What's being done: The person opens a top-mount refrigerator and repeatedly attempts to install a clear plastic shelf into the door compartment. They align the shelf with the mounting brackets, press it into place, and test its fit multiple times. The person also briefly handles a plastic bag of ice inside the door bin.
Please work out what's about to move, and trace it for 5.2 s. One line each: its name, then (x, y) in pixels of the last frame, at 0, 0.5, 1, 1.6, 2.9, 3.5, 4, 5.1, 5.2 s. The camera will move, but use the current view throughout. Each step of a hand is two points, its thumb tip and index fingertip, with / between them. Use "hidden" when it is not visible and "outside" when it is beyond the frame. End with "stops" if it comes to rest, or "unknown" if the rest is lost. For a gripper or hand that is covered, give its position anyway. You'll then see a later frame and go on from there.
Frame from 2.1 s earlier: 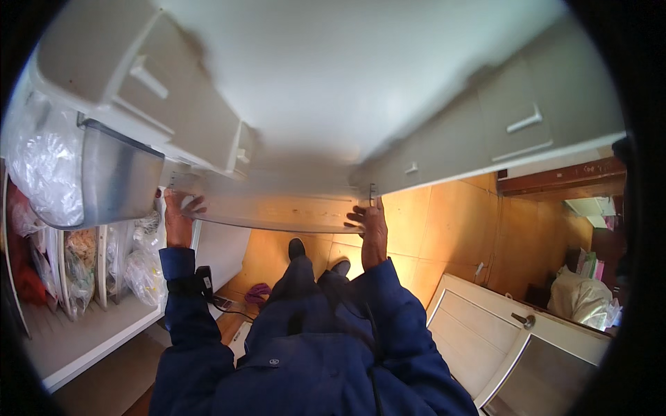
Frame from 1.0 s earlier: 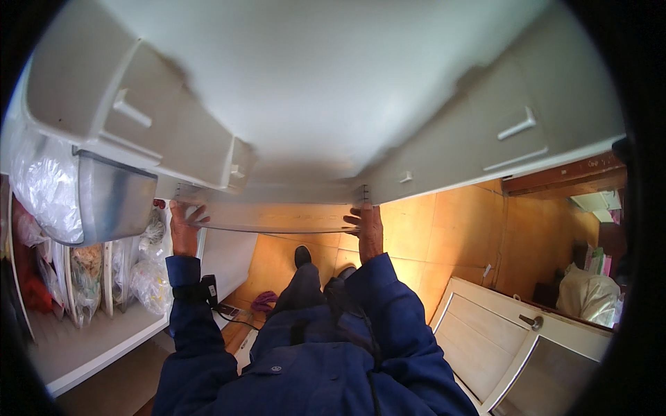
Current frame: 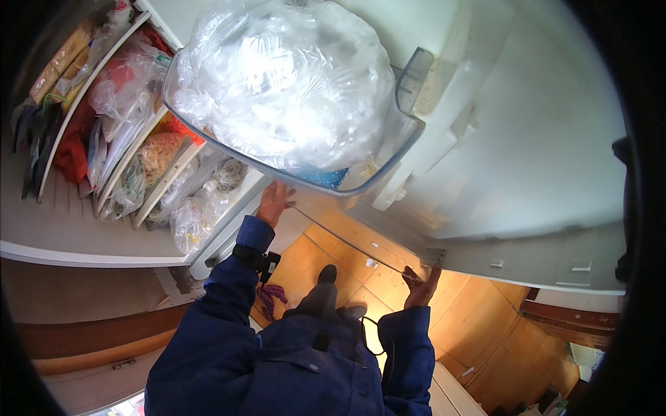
long clear plastic door shelf: (356, 231) (360, 228) (360, 225) (362, 226) (357, 226) (359, 225) (361, 228) (368, 222) (370, 223)
white refrigerator door: (499, 130) (499, 130) (499, 130) (499, 130) (499, 130) (499, 130) (499, 130) (453, 126) (456, 127)
left hand: (282, 180)/(286, 177) (288, 181)/(292, 178) (289, 181)/(295, 180) (291, 179)/(295, 178) (289, 163)/(288, 171) (285, 167)/(289, 170) (271, 204)/(274, 197) (297, 214)/(298, 191) (300, 212)/(304, 186)
right hand: (439, 265)/(435, 260) (437, 265)/(432, 262) (438, 265)/(436, 260) (436, 259)/(432, 254) (437, 248)/(431, 244) (434, 250)/(431, 244) (432, 294)/(440, 284) (369, 238)/(368, 236) (370, 239)/(369, 236)

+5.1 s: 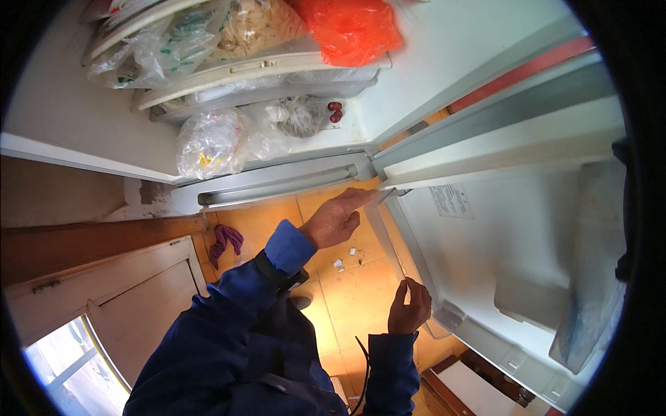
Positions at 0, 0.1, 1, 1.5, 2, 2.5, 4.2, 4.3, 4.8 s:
long clear plastic door shelf: (404, 260) (404, 262) (397, 258) (392, 252) (399, 254) (403, 255) (405, 266) stops
white refrigerator door: (531, 250) (530, 250) (519, 247) (527, 255) (529, 253) (515, 231) (532, 248) stops
left hand: (356, 215)/(376, 195) (358, 214)/(384, 193) (273, 303)/(274, 297) (262, 311)/(263, 306) (251, 328)/(252, 323) (243, 330)/(244, 326) (250, 328)/(248, 324) stops
right hand: (405, 282)/(407, 281) (405, 283)/(407, 281) (434, 324)/(437, 314) (430, 319)/(432, 308) (445, 314)/(439, 301) (461, 311)/(454, 299) (303, 372)/(304, 358) (303, 370)/(305, 356) (322, 367)/(322, 354)

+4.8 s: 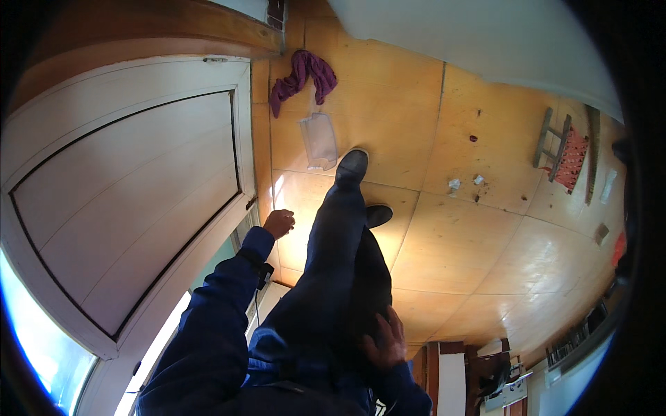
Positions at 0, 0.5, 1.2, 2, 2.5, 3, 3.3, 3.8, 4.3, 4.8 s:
short clear plastic door bin: (319, 141) (319, 141) (297, 145) outside outside hidden hidden hidden hidden hidden
left hand: (290, 219)/(293, 214) (310, 181)/(311, 163) (304, 184)/(300, 171) outside unknown
right hand: (369, 338)/(380, 318) (425, 324)/(423, 320) (443, 308)/(442, 302) (467, 395)/(489, 357) unknown

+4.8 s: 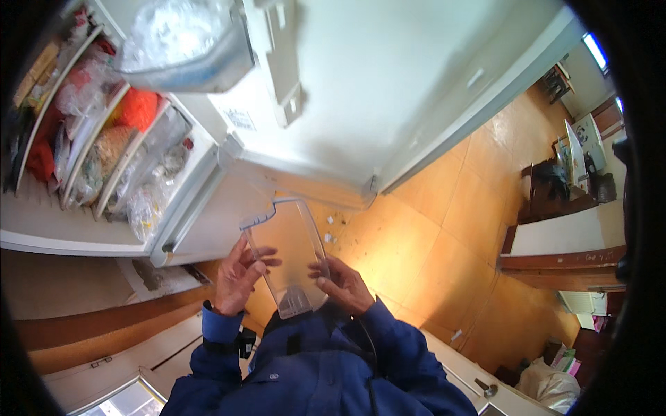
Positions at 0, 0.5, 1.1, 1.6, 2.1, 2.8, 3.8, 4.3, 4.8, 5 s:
short clear plastic door bin: (288, 256) (320, 269) (369, 221) (374, 189) (364, 120) (350, 119) (359, 109) (370, 97) (377, 90) (374, 79)
left hand: (263, 264)/(253, 231) (291, 258)/(296, 216) (262, 280)/(257, 189) (311, 260)/(273, 165) (271, 210)/(214, 94) (252, 195)/(205, 106) (234, 167)/(193, 83) (248, 177)/(148, 65) (284, 169)/(161, 26) (282, 160)/(162, 22)
right hand: (318, 280)/(316, 253) (365, 254)/(351, 210) (446, 222)/(438, 193) (467, 250)/(466, 174) (464, 219)/(484, 135) (426, 203)/(455, 143) (441, 214)/(474, 159) (432, 231)/(495, 165) (435, 206)/(488, 154) (427, 202)/(490, 145)

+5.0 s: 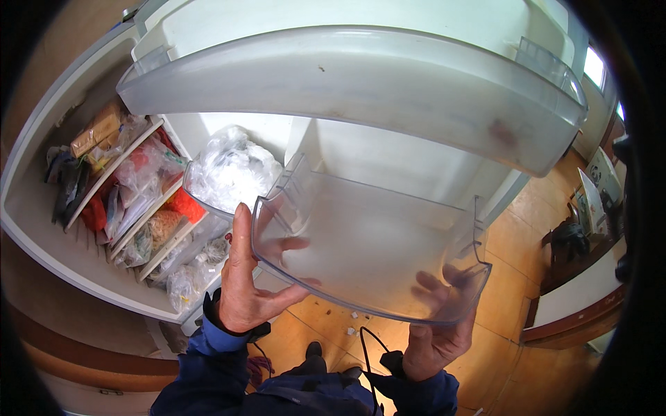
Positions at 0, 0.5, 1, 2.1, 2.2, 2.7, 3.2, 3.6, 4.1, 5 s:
short clear plastic door bin: (371, 243) (370, 246) (365, 247) (359, 236) (358, 236) (366, 233) (375, 229) (376, 231) (375, 228) (373, 220)
left hand: (312, 287)/(237, 200) (309, 286)/(259, 204) (314, 277)/(271, 208) (298, 265)/(250, 192) (298, 265)/(251, 192) (303, 264)/(264, 195) (317, 266)/(284, 195) (319, 270)/(286, 197) (314, 265)/(279, 189) (305, 252)/(275, 174)
right hand: (402, 321)/(463, 269) (401, 320)/(455, 274) (395, 311)/(435, 277) (379, 301)/(431, 262) (380, 300)/(432, 261) (392, 293)/(435, 257) (416, 296)/(434, 265) (409, 296)/(438, 265) (412, 299)/(444, 261) (410, 287)/(453, 246)

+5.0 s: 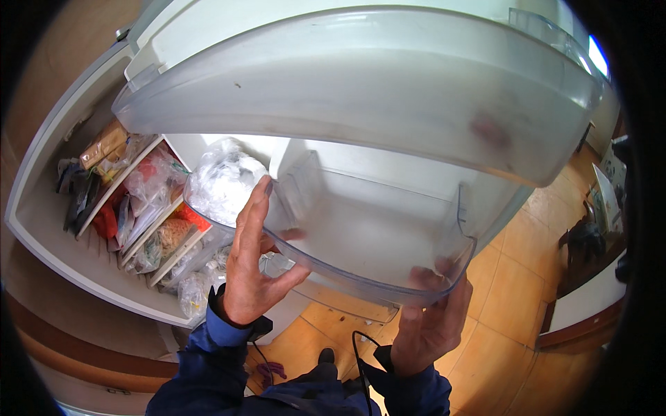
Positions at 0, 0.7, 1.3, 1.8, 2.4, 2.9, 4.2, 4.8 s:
white refrigerator door: (349, 151) (349, 151) (349, 151) (349, 151) (349, 151) (349, 151) (349, 151) (371, 138)
left hand: (301, 263)/(264, 185) (307, 261)/(269, 184) (309, 260)/(282, 193) (309, 263)/(275, 195) (306, 262)/(276, 201) (314, 266)/(275, 202) (314, 264)/(273, 206) (304, 262)/(274, 206)
right hand: (404, 303)/(455, 258) (405, 297)/(450, 262) (411, 295)/(452, 264) (409, 294)/(448, 265) (391, 299)/(436, 272) (406, 308)/(448, 278) (416, 305)/(454, 281) (405, 301)/(446, 277)

